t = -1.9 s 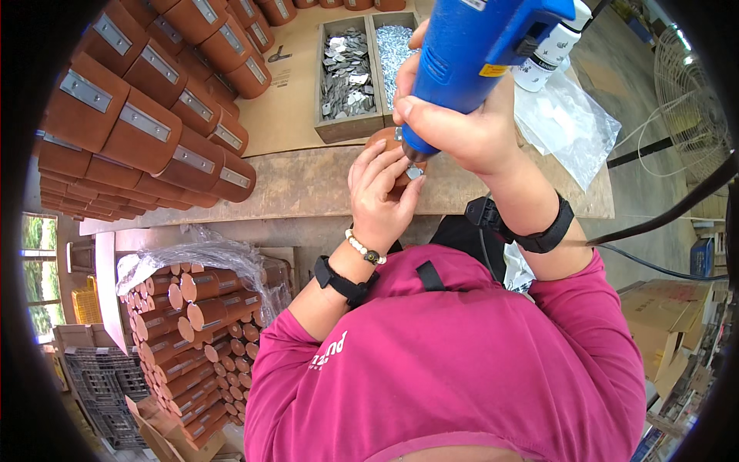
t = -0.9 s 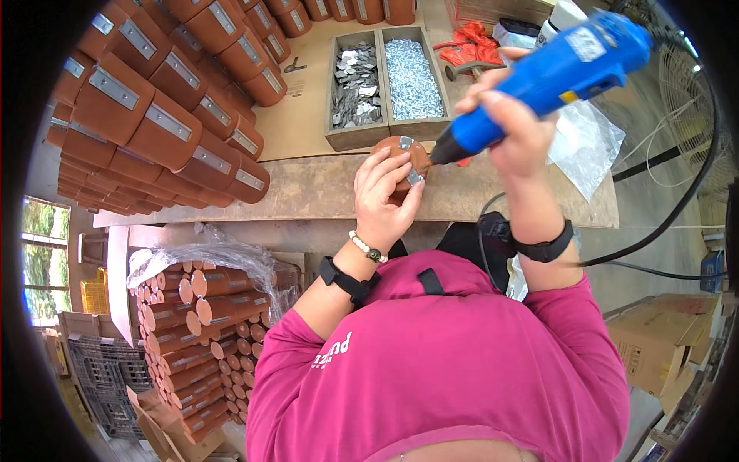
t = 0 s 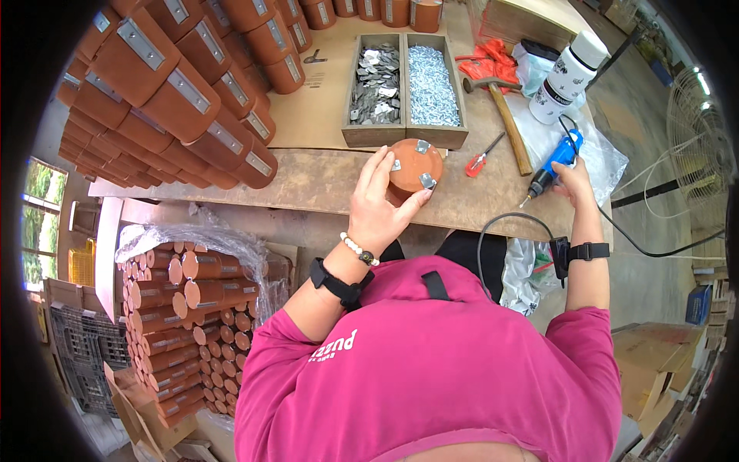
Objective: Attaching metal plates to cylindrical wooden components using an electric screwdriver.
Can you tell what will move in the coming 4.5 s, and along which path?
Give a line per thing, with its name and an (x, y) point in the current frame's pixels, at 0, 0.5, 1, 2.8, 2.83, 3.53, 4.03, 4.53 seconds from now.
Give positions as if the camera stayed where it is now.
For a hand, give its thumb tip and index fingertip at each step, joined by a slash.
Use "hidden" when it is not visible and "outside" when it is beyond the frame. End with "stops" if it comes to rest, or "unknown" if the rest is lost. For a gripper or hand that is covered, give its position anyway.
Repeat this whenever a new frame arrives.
red-handled screwdriver: (483, 157) (473, 168) (408, 150) (376, 136) (378, 136) (381, 145) (363, 140) (439, 156)
left hand: (423, 195)/(395, 155) (426, 196)/(418, 159) (425, 199)/(419, 165) (425, 198)/(419, 174) (426, 198)/(419, 174) (423, 201)/(418, 176) (420, 195)/(411, 157) (419, 199)/(421, 167)
right hand: (555, 162)/(565, 155) (478, 169)/(469, 159) (509, 115)/(509, 100) (459, 114)/(461, 139) (459, 114)/(461, 140) (431, 126)/(453, 143) (463, 129)/(472, 145) (542, 123)/(542, 147)

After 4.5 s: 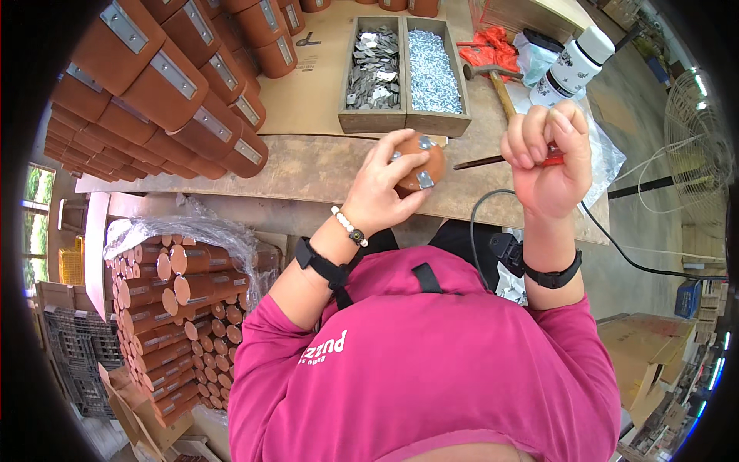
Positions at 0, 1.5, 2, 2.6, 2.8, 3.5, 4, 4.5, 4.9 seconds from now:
brown wooden cylinder with metal strips: (417, 163) (425, 162) (427, 165) (427, 163) (427, 166) (414, 158) (383, 131) (376, 128) (409, 141)
red-handled screwdriver: (514, 159) (448, 167) (454, 135) (449, 165) (443, 166) (505, 108) (472, 127) (488, 129) (487, 151)
left hand: (420, 188)/(423, 155) (431, 193)/(433, 159) (430, 194)/(432, 160) (433, 194)/(434, 161) (432, 196)/(435, 162) (421, 188)/(392, 141) (325, 117)/(370, 107) (315, 115)/(371, 106) (397, 161)/(380, 105)
right hand: (560, 118)/(558, 142) (480, 128)/(493, 144) (441, 94)/(457, 121) (464, 108)/(474, 132) (456, 105)/(473, 129) (508, 109)/(504, 93) (483, 132)/(475, 125) (483, 153)/(476, 144) (430, 172)/(433, 80)

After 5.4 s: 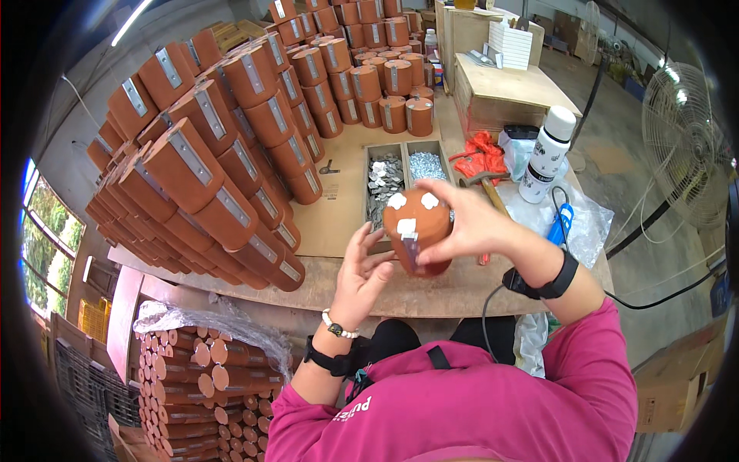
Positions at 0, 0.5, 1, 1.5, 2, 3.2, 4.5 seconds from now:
blue electric screwdriver: (560, 225) (560, 225) (560, 225) (560, 225) hidden hidden (545, 235)
brown wooden cylinder with metal strips: (418, 230) (451, 100) (436, 78) (427, 81) (439, 79) hidden hidden
brown wooden cylinder with metal strips: hidden hidden hidden hidden hidden (230, 381) (435, 268)
left hand: (396, 266)/(374, 225) (349, 279)/(347, 273) (344, 290)/(344, 288) (344, 291)/(345, 288) (357, 282)/(356, 280) (241, 369)/(221, 392) (449, 286)/(409, 242)
right hand: (428, 258)/(421, 182) (442, 99)/(466, 74) (424, 76)/(449, 63) (414, 79)/(440, 64) (471, 67)/(478, 52) (508, 262)/(497, 236) (531, 232)/(562, 227)

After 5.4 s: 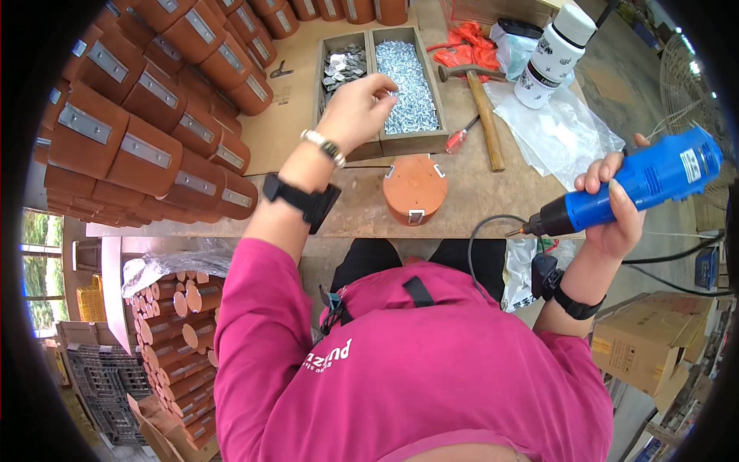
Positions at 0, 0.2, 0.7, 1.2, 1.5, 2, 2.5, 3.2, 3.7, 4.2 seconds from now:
blue electric screwdriver: (629, 187) (636, 193) (639, 194) (622, 187) (608, 204) (604, 216) (602, 216) (596, 237) (606, 211) (618, 213)
small silver screw: hidden hidden hidden (421, 143) (429, 205) (431, 213) (431, 214) (446, 220) (442, 209) (459, 201)
left hand: (395, 101)/(394, 88) (408, 120)/(409, 110) (411, 110)/(408, 107) (416, 148)/(416, 144) (421, 213)/(425, 207) (423, 223)/(428, 214) (422, 219)/(428, 211) (439, 218)/(444, 222) (369, 99)/(365, 91) (342, 78)/(339, 78)
right hand: (615, 188)/(631, 129) (625, 196)/(643, 136) (657, 193)/(665, 133) (668, 192)/(677, 136) (651, 215)/(661, 140) (642, 221)/(665, 151) (633, 221)/(663, 143) (620, 264)/(676, 166) (641, 230)/(669, 150) (648, 231)/(677, 162)

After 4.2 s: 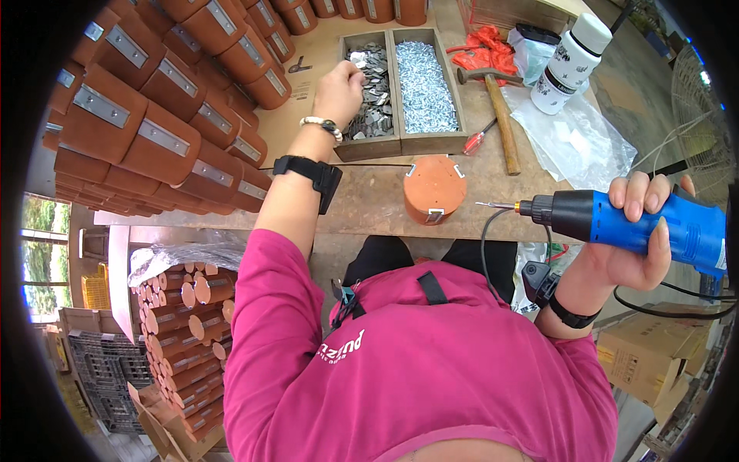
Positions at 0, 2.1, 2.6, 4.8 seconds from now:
blue electric screwdriver: (633, 222) (637, 231) (639, 235) (630, 239)
small silver screw: (480, 203) (484, 220) (483, 224) (484, 236)
left hand: (362, 76)/(359, 76) (357, 97)/(353, 95) (352, 100)/(354, 99) (351, 205)/(341, 167)
right hand: (660, 240)/(689, 175) (657, 239)/(677, 178) (657, 243)/(678, 181) (639, 239)/(658, 186)

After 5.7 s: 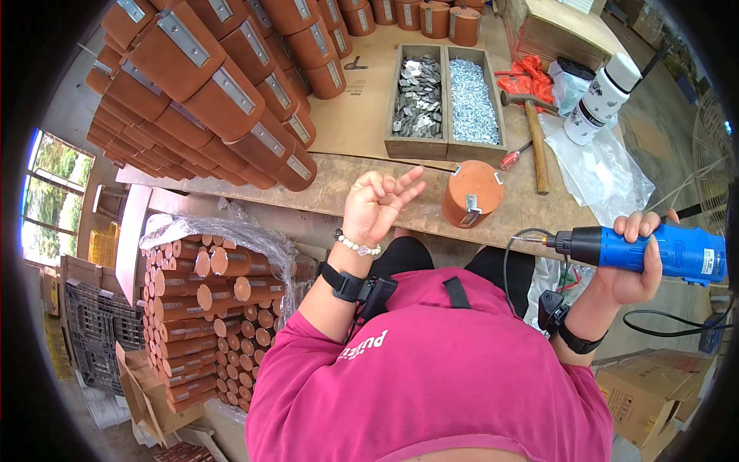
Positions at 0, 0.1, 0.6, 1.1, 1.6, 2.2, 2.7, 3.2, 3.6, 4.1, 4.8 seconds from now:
blue electric screwdriver: (641, 249) (641, 251) (643, 251) (645, 250) (646, 253) (645, 252) (639, 239) (623, 198) (613, 187) (609, 188) (605, 181)
small silver screw: (516, 238) (517, 239) (516, 239) (514, 239) (517, 240) (512, 240) (509, 231) (486, 208) (479, 200) stops
small metal plate: hidden hidden hidden hidden (419, 182) (473, 207) (478, 210) stops
left hand: (390, 189)/(377, 195) (390, 188)/(375, 195) (388, 183)/(374, 196) (387, 187)/(374, 195) (422, 192)/(434, 184) (466, 217)/(471, 200) (476, 218)/(478, 201) stops
right hand: (651, 250)/(668, 205) (651, 250)/(668, 206) (651, 250)/(668, 207) (650, 250)/(668, 207) (652, 252)/(671, 208) (650, 251)/(669, 204) (651, 238)/(669, 190) (599, 190)/(630, 133) (570, 176)/(612, 122) (560, 175)/(603, 115) (558, 172)/(598, 111)

